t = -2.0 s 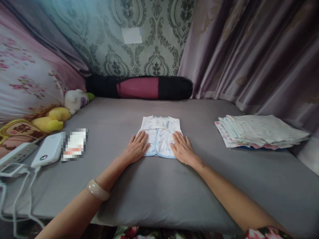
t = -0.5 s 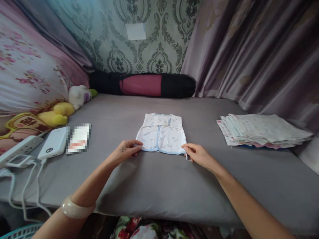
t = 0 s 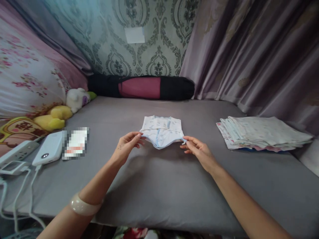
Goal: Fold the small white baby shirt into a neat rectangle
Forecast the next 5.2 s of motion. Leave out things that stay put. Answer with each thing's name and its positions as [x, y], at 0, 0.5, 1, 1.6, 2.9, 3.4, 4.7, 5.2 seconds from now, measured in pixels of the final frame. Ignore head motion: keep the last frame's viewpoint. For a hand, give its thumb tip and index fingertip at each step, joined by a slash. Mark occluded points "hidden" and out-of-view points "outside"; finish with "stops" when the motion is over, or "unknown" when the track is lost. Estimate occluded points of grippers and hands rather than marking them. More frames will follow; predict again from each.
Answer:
white baby shirt with blue trim: [161, 133] [163, 125] stops
left hand: [142, 134]/[143, 135] [150, 132]/[150, 124] [155, 127]/[155, 118] [155, 125]/[152, 118] [160, 124]/[160, 119] [151, 123]/[148, 118] [156, 126]/[156, 118] [157, 128]/[158, 122]
right hand: [186, 142]/[182, 138] [178, 144]/[178, 128] [174, 135]/[175, 124] [174, 132]/[176, 123] [164, 124]/[164, 119] [172, 124]/[178, 119] [168, 123]/[170, 117] [165, 126]/[167, 120]

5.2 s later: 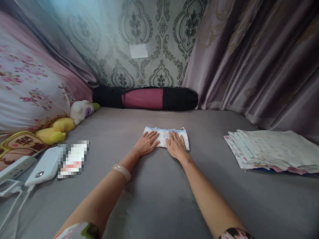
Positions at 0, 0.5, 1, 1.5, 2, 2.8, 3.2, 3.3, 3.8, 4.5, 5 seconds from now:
left hand: [159, 142]/[160, 134] [157, 141]/[159, 135] [148, 135]/[151, 130] [143, 133]/[146, 127] [140, 133]/[144, 127] [140, 129]/[144, 126] [149, 135]/[153, 130] [152, 137]/[155, 131] [154, 138]/[158, 133] unknown
right hand: [167, 139]/[170, 133] [160, 135]/[161, 130] [157, 135]/[159, 129] [154, 136]/[158, 129] [150, 136]/[154, 130] [144, 135]/[146, 129] [155, 136]/[156, 129] [155, 137]/[156, 130] [159, 136]/[160, 129] [163, 136]/[165, 131] [169, 137]/[170, 131]

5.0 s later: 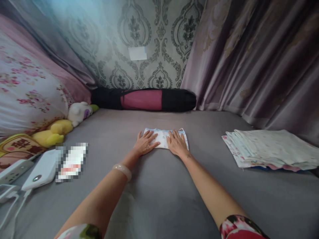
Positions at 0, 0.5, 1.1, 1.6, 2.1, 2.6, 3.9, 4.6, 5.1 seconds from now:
white baby shirt with blue trim: [165, 139] [165, 139] [165, 138] [166, 139] [165, 138] [169, 125] [168, 147] stops
left hand: [159, 143]/[158, 135] [158, 143]/[156, 134] [152, 132]/[152, 131] [151, 133]/[152, 133] [151, 130]/[152, 129] [151, 118]/[154, 117] [150, 151]/[154, 150] [167, 145]/[166, 138] [166, 143]/[164, 136]
right hand: [168, 138]/[170, 132] [174, 137]/[178, 131] [178, 135]/[178, 132] [178, 136]/[179, 134] [179, 133]/[178, 130] [185, 123]/[182, 121] [190, 153]/[183, 152] [169, 145]/[168, 137] [171, 144]/[171, 136]

